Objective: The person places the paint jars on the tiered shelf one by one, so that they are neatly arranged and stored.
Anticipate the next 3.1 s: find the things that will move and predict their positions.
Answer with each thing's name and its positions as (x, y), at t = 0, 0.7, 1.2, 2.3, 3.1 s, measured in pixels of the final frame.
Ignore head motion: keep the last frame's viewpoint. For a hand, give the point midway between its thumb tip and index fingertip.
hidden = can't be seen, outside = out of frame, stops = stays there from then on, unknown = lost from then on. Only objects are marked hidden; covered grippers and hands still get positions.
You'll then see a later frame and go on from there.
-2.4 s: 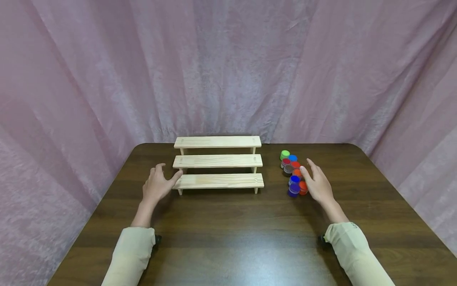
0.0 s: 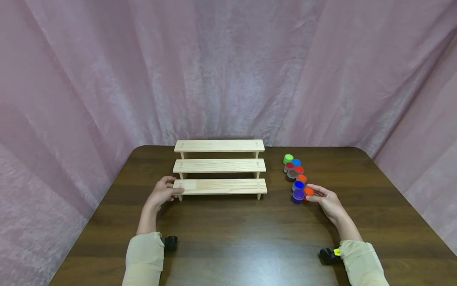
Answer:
orange paint jar: (308, 193) (312, 187) (309, 179) (292, 164) (276, 155)
right hand: (301, 189) (307, 183) (304, 174) (286, 160) (272, 151)

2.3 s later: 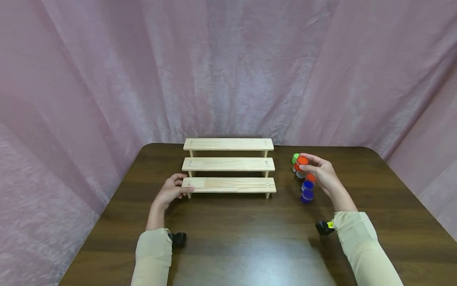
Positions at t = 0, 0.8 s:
orange paint jar: (302, 164) (286, 154)
right hand: (296, 160) (281, 150)

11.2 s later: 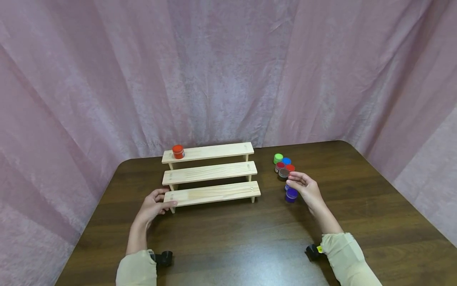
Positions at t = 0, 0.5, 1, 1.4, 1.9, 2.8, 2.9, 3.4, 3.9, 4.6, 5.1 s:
purple paint jar: (291, 195) (291, 195) (291, 195) (291, 195) (292, 194) (293, 194) (293, 194) (293, 193) (293, 193) (288, 191) (283, 186)
right hand: (286, 176) (291, 178) (289, 183) (289, 186) (288, 190) (286, 191) (286, 191) (287, 191) (286, 191) (282, 189) (277, 183)

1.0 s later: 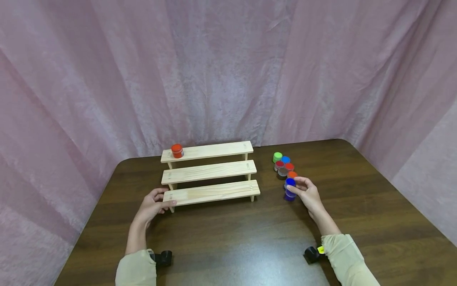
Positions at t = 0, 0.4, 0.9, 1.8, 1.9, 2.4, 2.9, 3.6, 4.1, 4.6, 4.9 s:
purple paint jar: (290, 195) (290, 195) (291, 193) (292, 192) (292, 192) (292, 192) (292, 192) (288, 190) (283, 185) (273, 180) (266, 176)
right hand: (288, 182) (289, 185) (288, 188) (286, 190) (286, 190) (286, 190) (286, 190) (281, 188) (276, 182) (267, 176) (261, 171)

